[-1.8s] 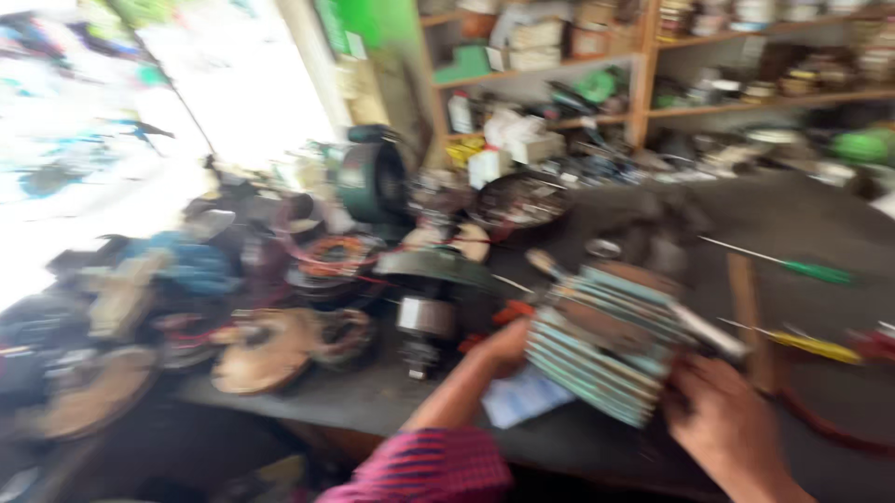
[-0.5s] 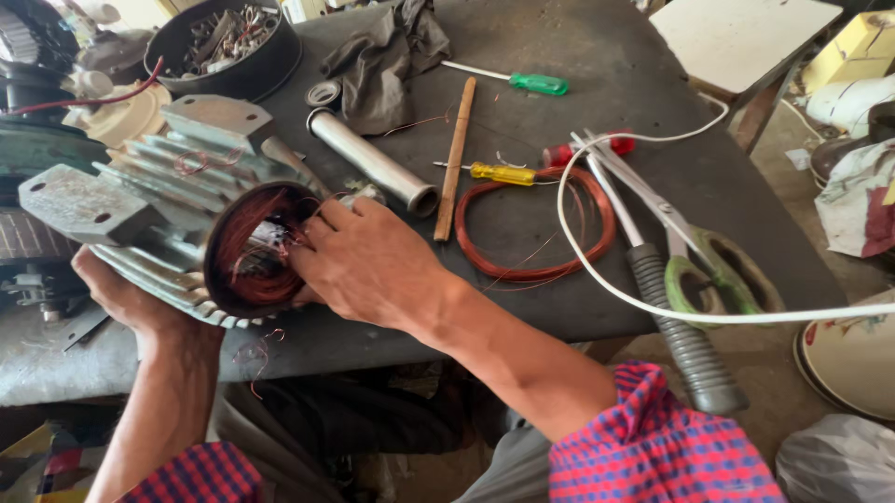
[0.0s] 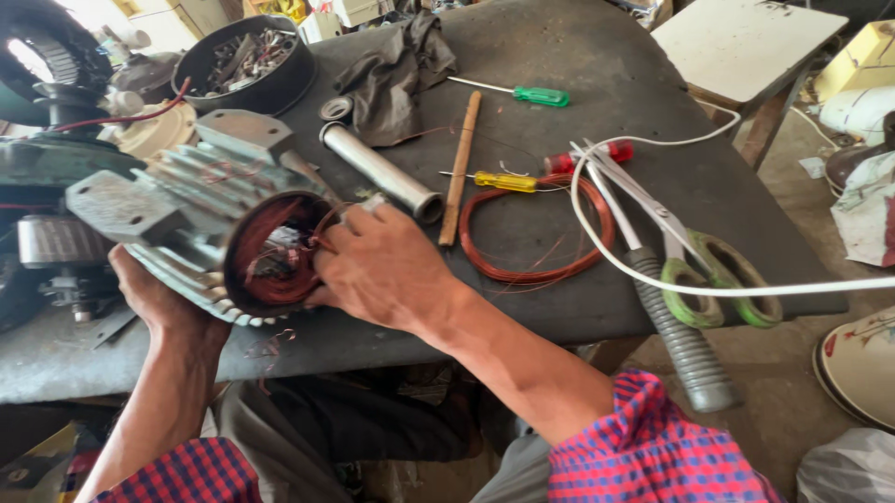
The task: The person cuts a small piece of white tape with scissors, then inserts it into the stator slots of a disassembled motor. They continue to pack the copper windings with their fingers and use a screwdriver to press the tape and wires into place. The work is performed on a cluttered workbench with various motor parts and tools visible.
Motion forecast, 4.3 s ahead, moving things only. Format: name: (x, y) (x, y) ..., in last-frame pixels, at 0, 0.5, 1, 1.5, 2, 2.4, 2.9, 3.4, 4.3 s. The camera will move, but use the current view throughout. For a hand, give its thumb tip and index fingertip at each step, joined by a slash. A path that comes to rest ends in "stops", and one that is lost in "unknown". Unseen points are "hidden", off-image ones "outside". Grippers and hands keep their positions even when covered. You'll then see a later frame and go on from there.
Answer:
finned motor stator housing with copper windings: (207, 224) (264, 225) (298, 228) (342, 235) (315, 222) (269, 227) (221, 223) (202, 224) (239, 225)
left hand: (127, 236)/(168, 203) (245, 212)/(264, 206) (274, 216)/(293, 209) (304, 224)/(307, 189) (290, 219)/(320, 215) (257, 237)/(283, 227) (223, 216)/(253, 209) (226, 221)/(254, 214) (238, 230)/(264, 224)
right hand: (318, 304)/(341, 269) (333, 288)/(329, 253) (345, 273)/(336, 260) (379, 274)/(378, 266) (366, 268)/(365, 257) (347, 308)/(330, 260) (323, 307)/(323, 264) (307, 304)/(307, 268) (332, 279)/(335, 259)

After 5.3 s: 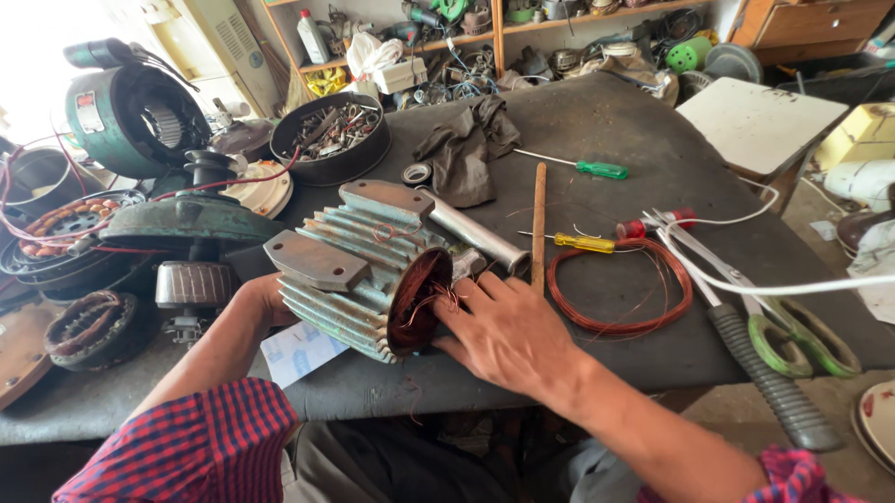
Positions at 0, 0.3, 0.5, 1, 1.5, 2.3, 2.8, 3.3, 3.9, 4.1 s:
finned motor stator housing with copper windings: (361, 272) (367, 270) (371, 272) (371, 269) (375, 268) (378, 263) (378, 267) (374, 262) (384, 275) (402, 287)
left hand: (355, 293)/(371, 287) (359, 298)/(376, 286) (360, 287)/(378, 279) (367, 300)/(387, 285) (356, 260)/(372, 260) (350, 249)/(367, 244) (345, 251)/(365, 247) (349, 255)/(361, 246) (340, 268)/(359, 247) (362, 304)/(345, 270)
right hand: (442, 349)/(441, 304) (438, 347)/(432, 312) (448, 334)/(434, 313) (448, 338)/(431, 316) (432, 311)/(437, 286) (441, 299)/(443, 296) (426, 300)/(429, 287) (438, 309)/(440, 289) (379, 300)/(438, 244) (422, 296)/(452, 245)

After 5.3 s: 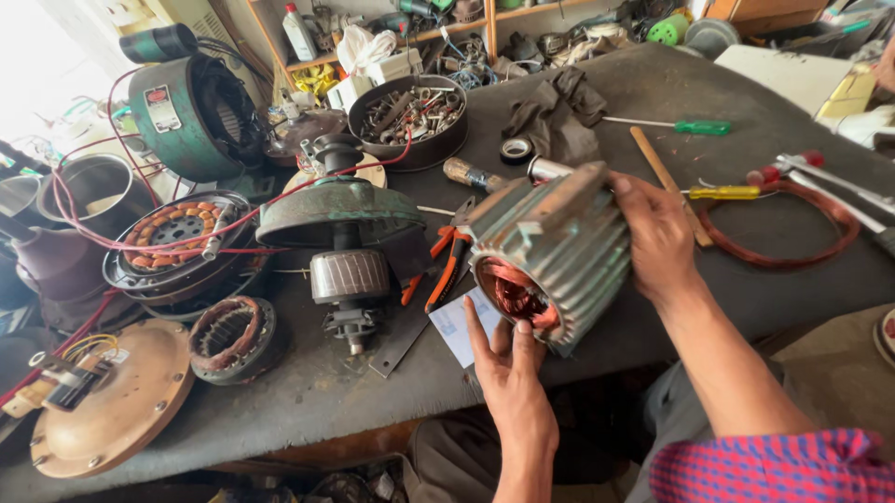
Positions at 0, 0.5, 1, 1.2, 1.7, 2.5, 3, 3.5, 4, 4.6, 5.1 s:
finned motor stator housing with copper windings: (551, 256) (573, 255) (570, 258) (562, 258) (548, 258) (530, 265) (567, 290) (613, 272) (584, 287) (587, 226) (588, 231)
left hand: (524, 325)/(468, 299) (538, 326)/(470, 295) (525, 320)/(468, 295) (512, 308)/(456, 281) (504, 289)/(475, 265) (471, 290)/(427, 249) (514, 235)/(467, 204) (644, 246)/(590, 164) (631, 231)/(591, 193) (580, 218)/(534, 172) (584, 232)/(522, 173)
right hand: (626, 183)/(595, 177) (671, 196)/(632, 184) (672, 205)/(634, 193) (669, 218)/(635, 201) (647, 230)/(615, 205) (620, 227)/(583, 200) (621, 305)/(620, 255) (729, 269)/(701, 254) (621, 211)/(575, 228) (684, 134)/(591, 143) (599, 248)/(575, 222)

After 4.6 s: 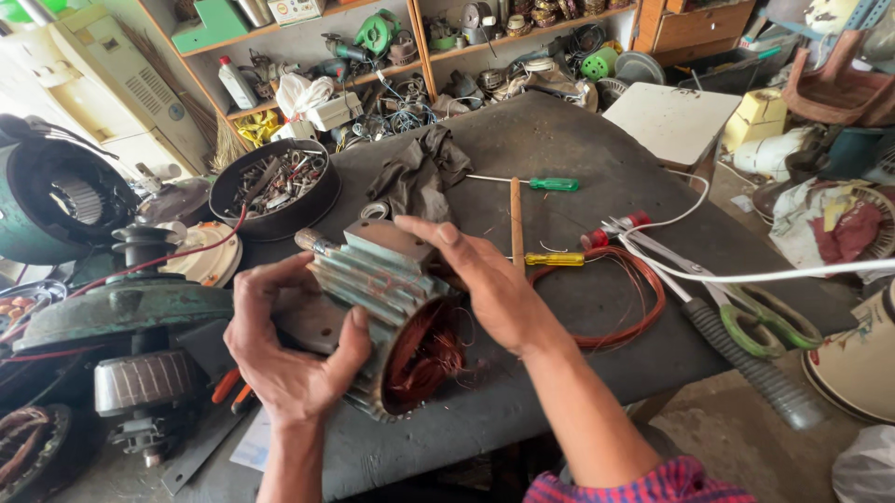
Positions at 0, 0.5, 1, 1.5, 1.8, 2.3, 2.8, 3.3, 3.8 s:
finned motor stator housing with copper windings: (375, 319) (374, 325) (358, 343) (375, 328) (377, 328) (373, 320) (371, 308) (372, 310) (366, 314)
red-headed mallet with grey grip: (695, 309) (695, 309) (695, 309) (695, 309) (695, 309) (695, 309) (695, 309) (695, 309) (710, 297)
green-handled scissors: (717, 291) (717, 291) (717, 291) (717, 291) (717, 291) (717, 291) (728, 278) (684, 214) (685, 218)
steel hammer with wooden handle: (313, 242) (312, 245) (449, 296) (476, 311) stops
left hand: (365, 312)/(312, 267) (363, 329)/(300, 269) (343, 367)/(270, 296) (376, 324)/(304, 249) (382, 330)/(282, 256) (433, 388)/(261, 305) (420, 367)/(294, 351) (424, 372)/(290, 362) (413, 360)/(281, 364)
right hand: (450, 224)/(400, 221) (464, 311)/(437, 286) (476, 316)/(443, 288) (495, 330)/(473, 290) (508, 274)/(493, 257) (549, 312)/(541, 292) (710, 317)/(717, 281) (643, 255)/(635, 221) (666, 258)/(663, 227)

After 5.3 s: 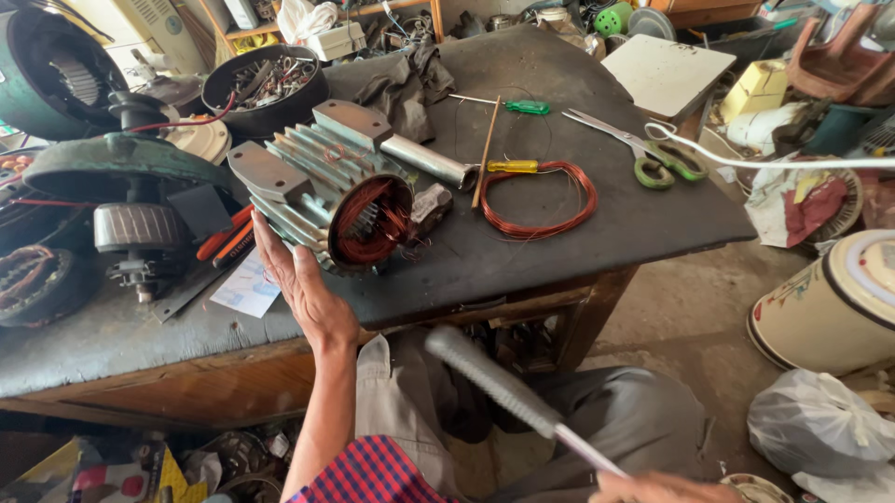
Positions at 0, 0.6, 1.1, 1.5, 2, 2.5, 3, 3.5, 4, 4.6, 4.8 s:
red-headed mallet with grey grip: (548, 422) (449, 300) (399, 248) (404, 273) (408, 272) (394, 242) (390, 240) (376, 243) (382, 239) (388, 239) (388, 246)
left hand: (297, 250)/(255, 213) (294, 245)/(251, 212) (296, 247)/(254, 213) (298, 250)/(258, 214) (304, 252)/(261, 217) (309, 246)/(265, 212) (309, 246)/(267, 211) (313, 247)/(270, 215) stops
right hand: outside/(600, 467) (520, 385)/(489, 325) (432, 309)/(404, 249) (413, 297)/(388, 240) (427, 291)/(398, 238) (443, 297)/(407, 240) (436, 290)/(404, 236) (425, 295)/(396, 240) (432, 289)/(399, 235) (487, 311)/(448, 254) (486, 323)/(448, 267)

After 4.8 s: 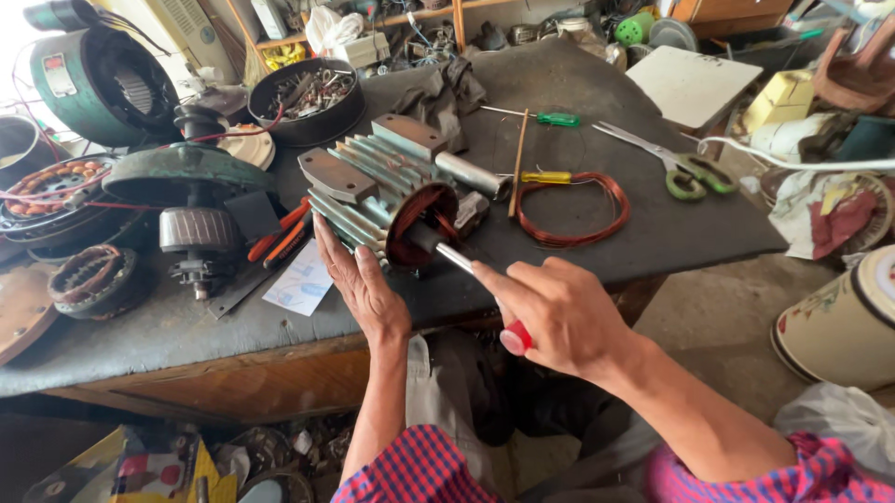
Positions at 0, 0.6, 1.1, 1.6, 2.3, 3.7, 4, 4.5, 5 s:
red-headed mallet with grey grip: (447, 251) (445, 243) (459, 281) (460, 283) (473, 284) (465, 289) (462, 283) (465, 283) (439, 244)
right hand: (519, 327)/(484, 273) (497, 302)/(464, 249) (458, 282)/(433, 234) (463, 281)/(437, 234) (475, 287)/(444, 238) (466, 286)/(439, 238) (461, 285)/(436, 236) (460, 283)/(434, 235) (482, 299)/(454, 249)

